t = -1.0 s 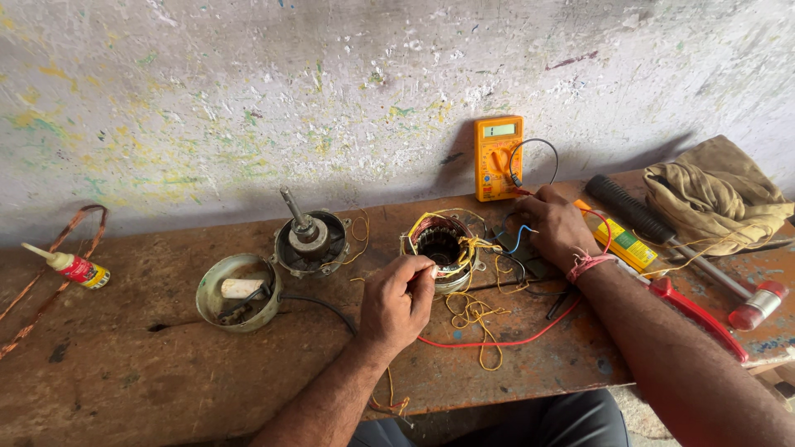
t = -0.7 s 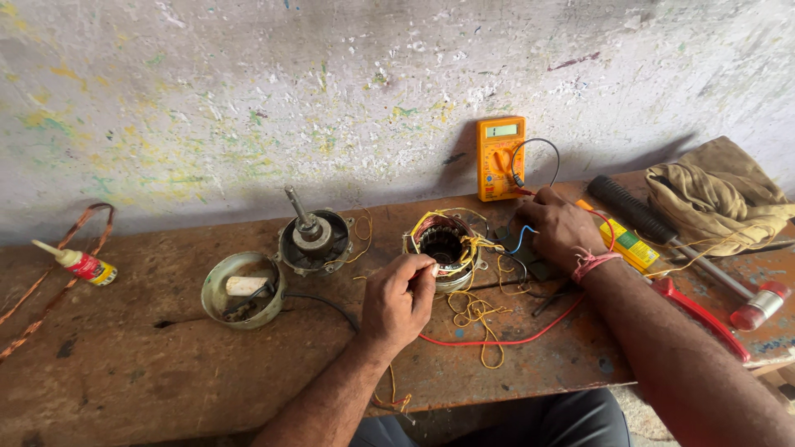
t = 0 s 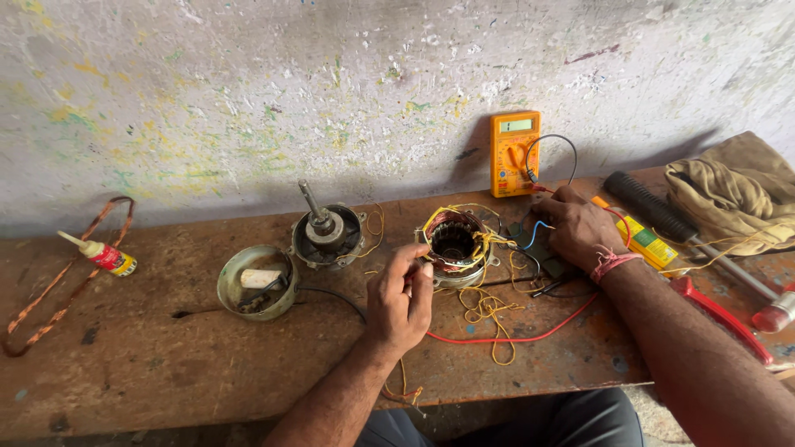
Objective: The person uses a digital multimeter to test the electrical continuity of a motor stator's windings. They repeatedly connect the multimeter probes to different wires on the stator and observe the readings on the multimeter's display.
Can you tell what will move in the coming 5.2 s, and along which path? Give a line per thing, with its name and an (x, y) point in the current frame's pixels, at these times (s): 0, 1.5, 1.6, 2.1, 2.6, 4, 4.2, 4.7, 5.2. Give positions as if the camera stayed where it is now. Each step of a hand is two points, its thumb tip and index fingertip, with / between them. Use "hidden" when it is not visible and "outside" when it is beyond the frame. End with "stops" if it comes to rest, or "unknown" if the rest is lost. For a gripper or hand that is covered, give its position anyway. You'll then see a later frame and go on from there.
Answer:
left hand: (427, 266)/(425, 248) (436, 260)/(435, 257) stops
right hand: (550, 229)/(534, 211) (553, 207)/(540, 203) (551, 209)/(539, 204) (542, 226)/(531, 207) (542, 228)/(534, 212) (541, 225)/(528, 210) (538, 225)/(530, 209) stops

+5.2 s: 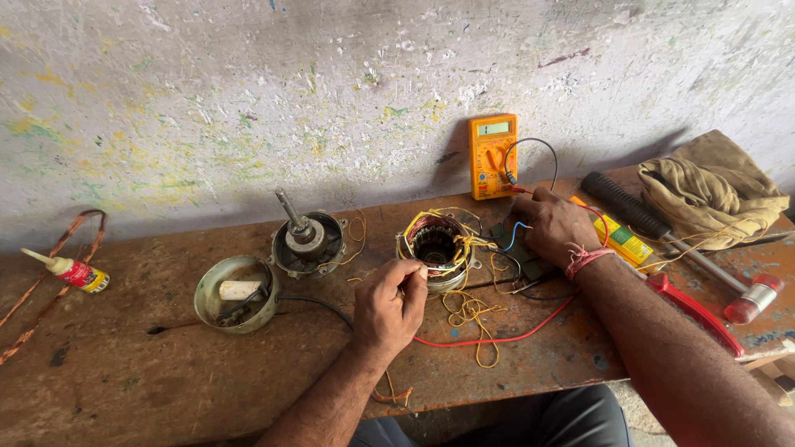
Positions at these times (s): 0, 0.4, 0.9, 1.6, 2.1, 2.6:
red multimeter probe with lead: (402, 289) (388, 288) (401, 290) (402, 291) (401, 292) (370, 311)
black multimeter probe with lead: (512, 214) (512, 216) (514, 215) (512, 214) (512, 214) (553, 204)
left hand: (422, 270)/(420, 267) (407, 275)/(402, 255) (420, 277)/(418, 267) (417, 277)/(419, 275) (417, 277)/(417, 276) (391, 287)/(394, 280)
right hand: (515, 228)/(514, 212) (518, 228)/(517, 214) (520, 231)/(517, 215) (520, 233)/(517, 213) (519, 233)/(515, 213) (562, 203)/(555, 197)

